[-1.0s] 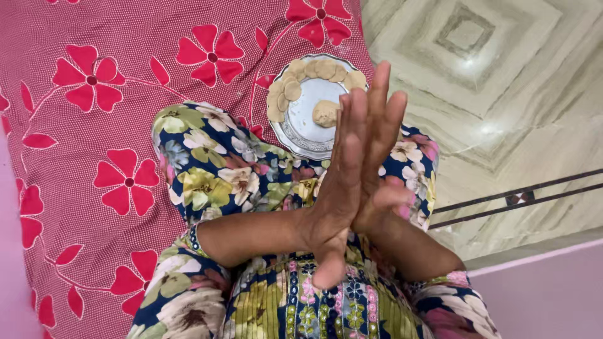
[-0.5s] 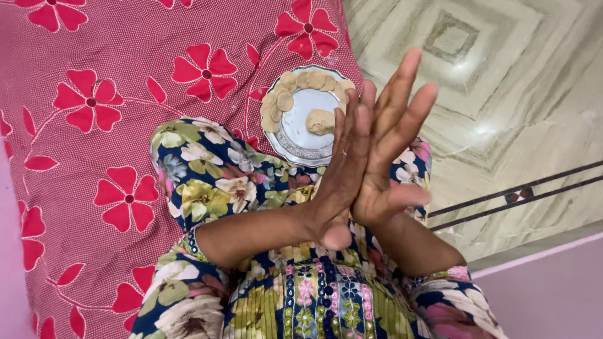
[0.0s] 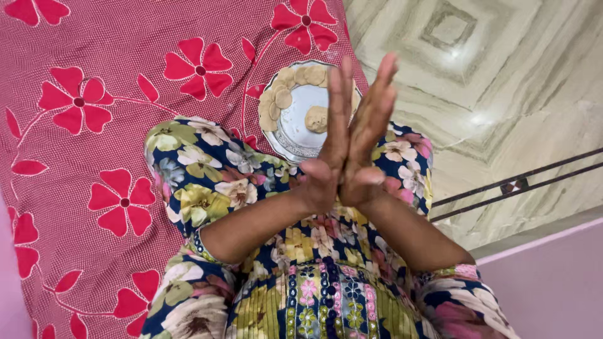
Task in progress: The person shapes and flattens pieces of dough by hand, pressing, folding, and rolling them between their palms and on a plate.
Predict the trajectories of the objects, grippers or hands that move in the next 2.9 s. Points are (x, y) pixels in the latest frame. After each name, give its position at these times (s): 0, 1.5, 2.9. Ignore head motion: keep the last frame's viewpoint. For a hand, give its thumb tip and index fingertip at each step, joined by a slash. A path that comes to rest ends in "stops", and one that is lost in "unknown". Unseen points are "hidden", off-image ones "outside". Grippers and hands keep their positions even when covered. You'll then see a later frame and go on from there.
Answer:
left hand: (323, 173)/(334, 81) (293, 92)/(345, 100) (301, 82)/(334, 86)
right hand: (376, 175)/(376, 89) (291, 122)/(295, 87) (315, 122)/(318, 100)

